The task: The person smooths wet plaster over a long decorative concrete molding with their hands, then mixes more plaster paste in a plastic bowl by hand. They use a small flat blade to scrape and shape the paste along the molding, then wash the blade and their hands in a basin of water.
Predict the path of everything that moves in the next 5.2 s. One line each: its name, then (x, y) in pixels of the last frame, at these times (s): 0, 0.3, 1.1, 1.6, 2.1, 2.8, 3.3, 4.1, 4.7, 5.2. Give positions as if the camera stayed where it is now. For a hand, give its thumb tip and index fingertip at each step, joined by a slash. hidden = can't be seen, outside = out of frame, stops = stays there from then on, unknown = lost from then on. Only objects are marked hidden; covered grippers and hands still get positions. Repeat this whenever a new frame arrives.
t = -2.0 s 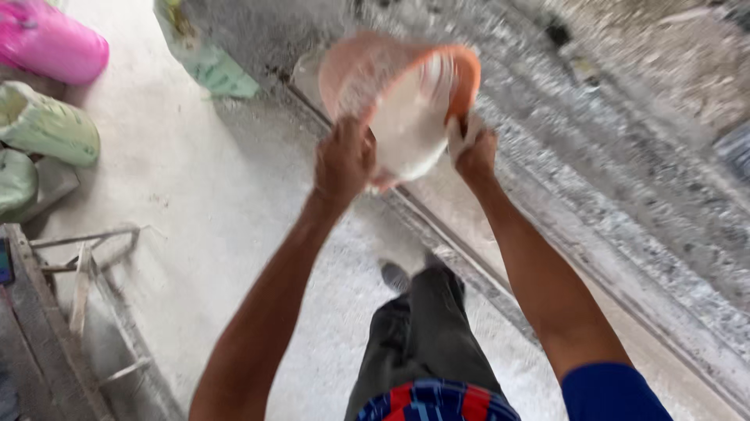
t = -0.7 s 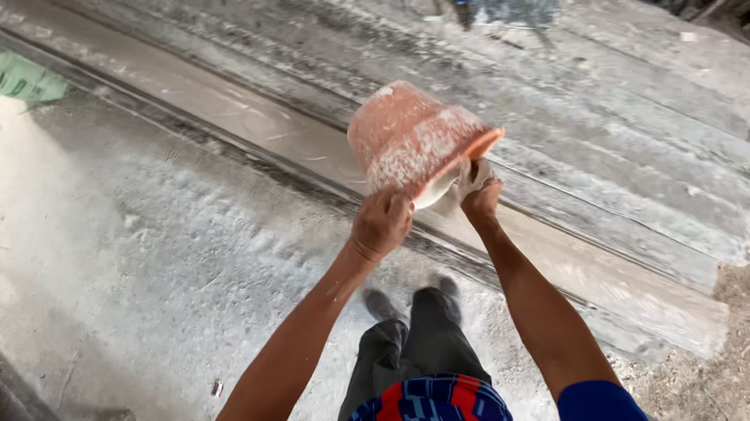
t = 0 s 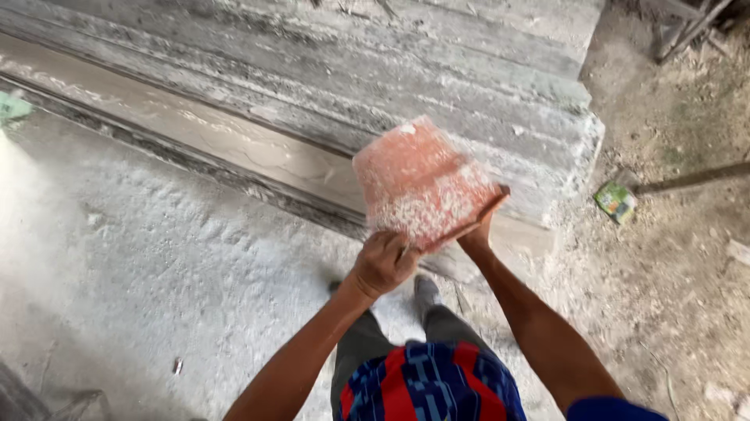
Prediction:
orange plastic bucket: (427, 187) (407, 184) (429, 172) (438, 173) (349, 152) (297, 196) (375, 150) (275, 163) (92, 219) outside
left hand: (411, 246)/(408, 250) (365, 212)/(358, 220) (382, 213)/(373, 216) (432, 207)/(429, 211) (305, 197)/(295, 208) (258, 238)/(250, 260) (345, 204)/(333, 187) (226, 188)/(210, 181) (38, 262)/(53, 267) outside
right hand: (448, 200)/(474, 190) (473, 190)/(482, 188) (399, 146)/(406, 147) (396, 197)/(392, 203) (495, 200)/(492, 206) (424, 165)/(415, 173) (410, 147)/(398, 147) (359, 157)/(360, 169) (327, 106)/(321, 112) (11, 98)/(5, 98)

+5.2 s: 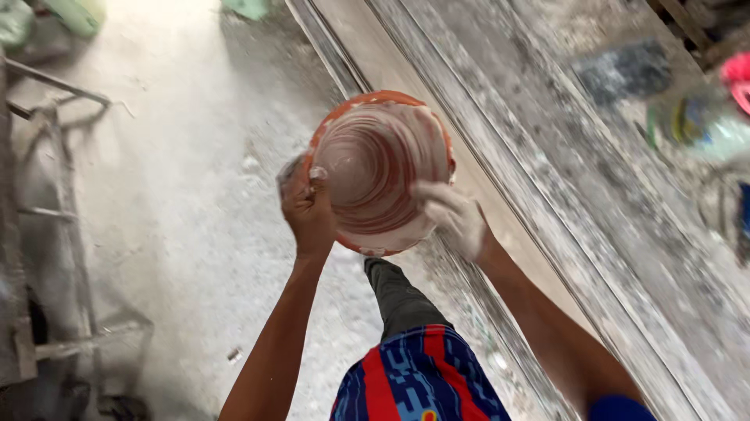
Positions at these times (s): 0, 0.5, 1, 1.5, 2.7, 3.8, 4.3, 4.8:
orange plastic bucket: (377, 172) outside outside outside outside outside outside outside
left hand: (320, 175)/(313, 153) outside outside outside outside outside outside outside
right hand: (432, 211)/(417, 196) (302, 78)/(298, 74) outside outside outside outside outside (342, 32)/(342, 25)

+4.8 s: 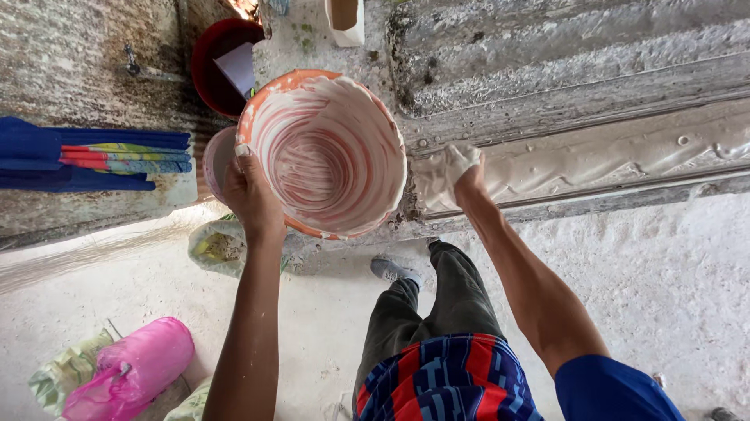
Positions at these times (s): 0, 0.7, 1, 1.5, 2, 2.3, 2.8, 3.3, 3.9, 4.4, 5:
orange plastic bucket: (321, 154) (338, 164) (337, 165) (351, 177) (355, 183) (356, 175) (358, 157) (357, 168) (342, 146) (350, 144) (289, 168)
left hand: (243, 151)/(261, 156) (270, 155)/(282, 171) (268, 157)/(280, 150) (292, 173)/(297, 157) (312, 197)/(314, 177) (320, 188)/(316, 167) (321, 132)/(306, 112) (328, 152)/(320, 134) (292, 138)/(279, 122) (305, 143)/(288, 128) (240, 204)/(239, 194)
right hand: (467, 147)/(457, 144) (371, 150)/(357, 151) (295, 219)/(292, 206) (279, 204)/(277, 191) (351, 200)/(346, 189) (323, 194)/(309, 194) (424, 134)/(427, 136) (356, 189)/(355, 192) (465, 120)/(470, 123) (433, 199)/(433, 192) (474, 139)/(479, 133)

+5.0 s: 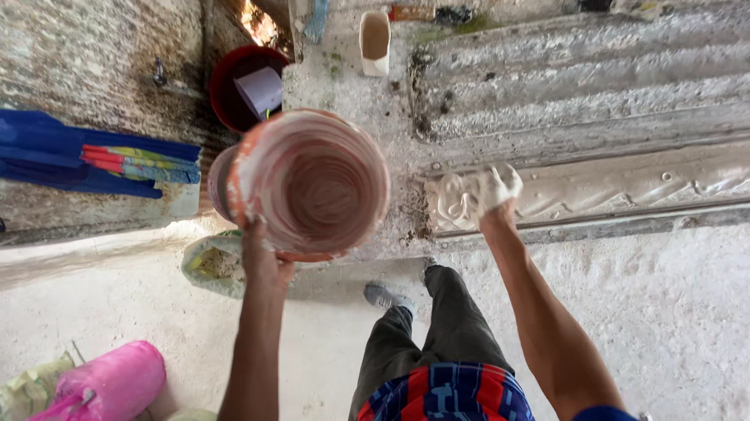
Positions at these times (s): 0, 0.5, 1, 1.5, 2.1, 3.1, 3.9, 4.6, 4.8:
orange plastic bucket: (308, 185) outside outside outside outside hidden hidden hidden hidden
curved blue scraper blade: (316, 21) (316, 21) (311, 37) (307, 51) (288, 60) (418, 191) (406, 187) (411, 181) (415, 178)
left hand: (259, 215)/(256, 207) outside (288, 0)/(290, 15) (291, 56)/(281, 59) (284, 59)/(275, 67) (419, 230)/(405, 219) (410, 225)/(407, 224) (405, 217)/(391, 221) (411, 212)/(396, 218)
right hand: (481, 170)/(486, 164) (510, 172)/(518, 180) (528, 161)/(538, 173) (523, 159)/(531, 172) (516, 167)/(521, 180) (433, 156)/(425, 153) (406, 151)/(399, 156) (418, 140)/(409, 140) (422, 137)/(413, 138)

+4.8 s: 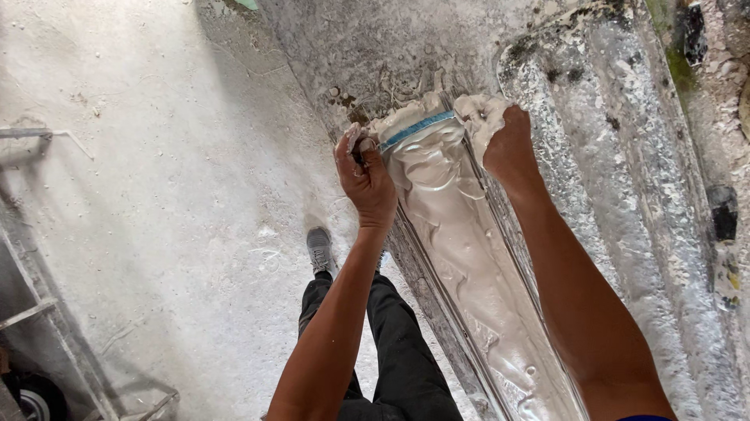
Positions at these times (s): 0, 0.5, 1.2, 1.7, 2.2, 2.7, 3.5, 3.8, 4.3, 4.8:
curved blue scraper blade: (418, 126) (439, 162) (494, 254) (536, 337) (563, 416) outside outside outside outside outside
left hand: (369, 141)/(353, 124) (389, 175)/(378, 160) (450, 275)/(442, 260) (494, 363)/(488, 348) outside outside outside outside outside outside
right hand: (473, 118)/(468, 107) (494, 158)/(488, 145) (540, 237)/(535, 225) (578, 321)/(570, 309) (606, 403)/(597, 390) outside outside outside outside outside

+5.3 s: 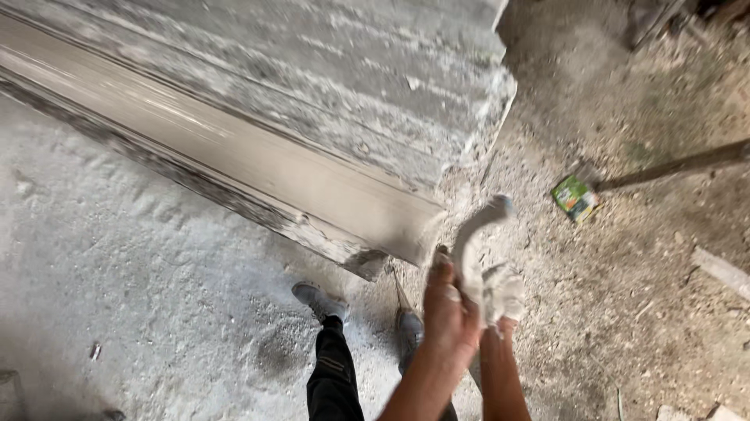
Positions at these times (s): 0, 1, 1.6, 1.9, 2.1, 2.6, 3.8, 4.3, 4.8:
curved blue scraper blade: (471, 236) outside outside outside outside outside outside outside outside
left hand: (440, 262)/(455, 252) outside outside outside outside outside outside outside outside
right hand: (503, 277)/(492, 267) (134, 71)/(141, 72) outside outside outside outside outside outside outside

